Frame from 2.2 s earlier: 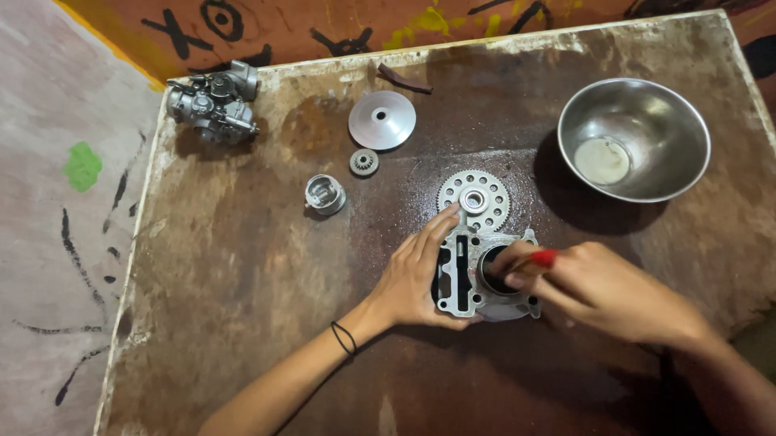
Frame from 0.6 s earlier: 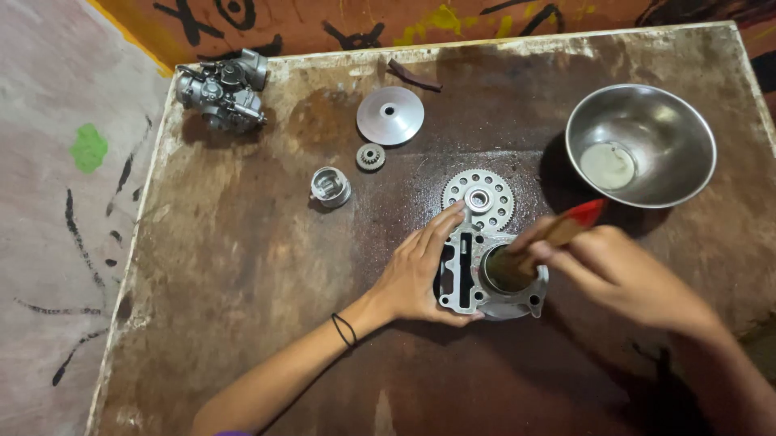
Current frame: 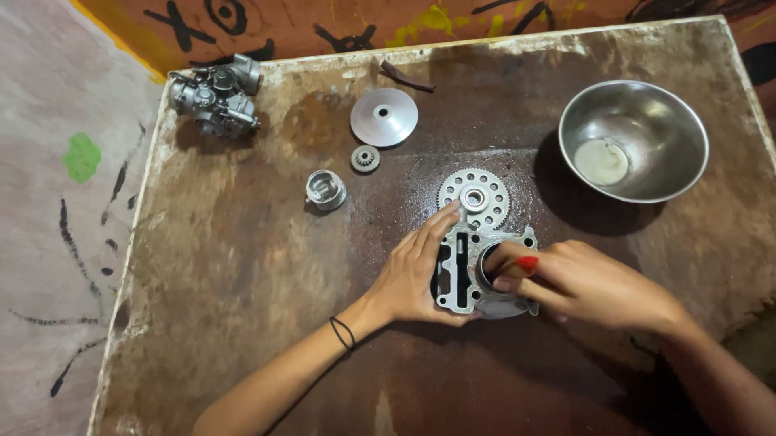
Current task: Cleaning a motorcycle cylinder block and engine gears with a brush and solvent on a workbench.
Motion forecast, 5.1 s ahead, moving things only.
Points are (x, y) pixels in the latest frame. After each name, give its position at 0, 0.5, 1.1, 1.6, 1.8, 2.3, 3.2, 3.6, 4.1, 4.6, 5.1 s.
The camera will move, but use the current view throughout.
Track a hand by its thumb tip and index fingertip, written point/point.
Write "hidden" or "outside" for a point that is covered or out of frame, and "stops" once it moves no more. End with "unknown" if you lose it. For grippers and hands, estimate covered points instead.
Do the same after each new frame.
paintbrush with red-tipped wooden handle: (513, 268) (515, 268) (537, 255) (546, 257) (567, 255) (557, 258) (574, 286) (575, 262) (582, 287) (574, 289) (581, 293)
right hand: (506, 285)/(497, 276) (507, 288)/(496, 277) (535, 277)/(524, 260) (544, 275)/(533, 239) (543, 271)/(535, 236) (564, 283)/(535, 236) (580, 324)/(571, 318) (577, 294)/(562, 280) (572, 324)/(552, 306) (569, 317)/(556, 295) (577, 320)/(557, 295)

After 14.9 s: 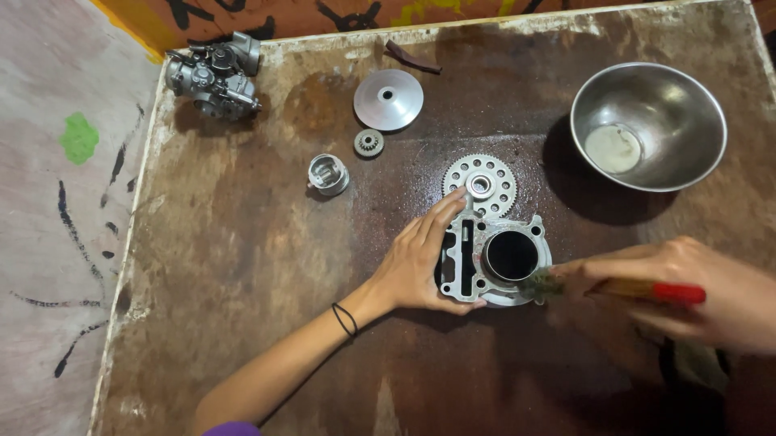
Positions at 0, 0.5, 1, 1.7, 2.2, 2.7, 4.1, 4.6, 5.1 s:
paintbrush with red-tipped wooden handle: hidden hidden hidden (679, 100) (705, 95) (546, 231) (512, 288) (518, 259) (514, 284)

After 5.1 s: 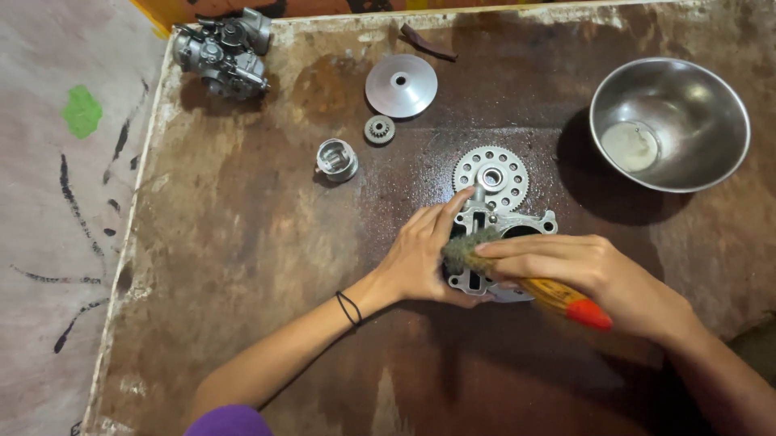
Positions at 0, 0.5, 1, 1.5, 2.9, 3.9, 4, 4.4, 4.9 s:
paintbrush with red-tipped wooden handle: (525, 280) (533, 218) (552, 209) (555, 221) (563, 192) (548, 209) (549, 202) (545, 207) (551, 211)
right hand: (528, 287)/(493, 260) (524, 233)/(507, 200) (532, 230)/(516, 208) (533, 238)/(516, 213) (537, 216)/(526, 197) (534, 226)/(520, 196) (540, 227)/(522, 199) (535, 228)/(520, 201) (531, 230)/(516, 201)

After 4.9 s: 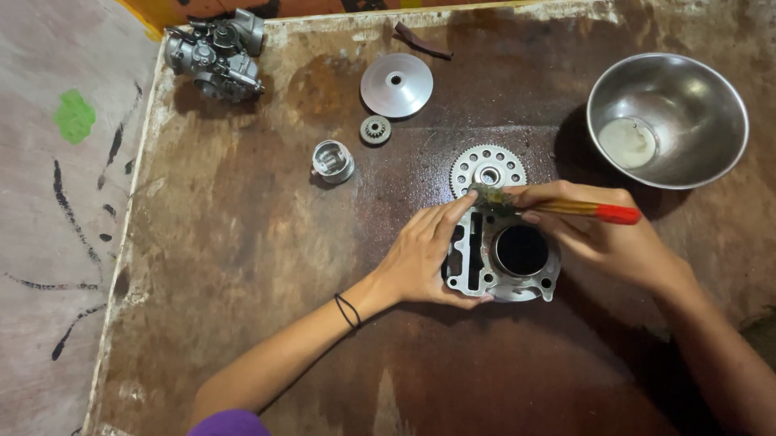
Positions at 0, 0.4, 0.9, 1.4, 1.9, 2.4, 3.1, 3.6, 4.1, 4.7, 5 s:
paintbrush with red-tipped wooden handle: (550, 207) (551, 206) (558, 212) (552, 248) (562, 233) (556, 261) (560, 263) (561, 261) (560, 260) (552, 258) (548, 256)
right hand: (530, 226)/(515, 198) (533, 227)/(520, 200) (539, 234)/(523, 208) (552, 263)/(519, 227) (537, 256)/(517, 232) (518, 266)/(518, 255) (523, 270)/(521, 269) (525, 274)/(523, 267) (526, 277)/(521, 273) (518, 277)/(513, 276) (513, 274)/(506, 271)

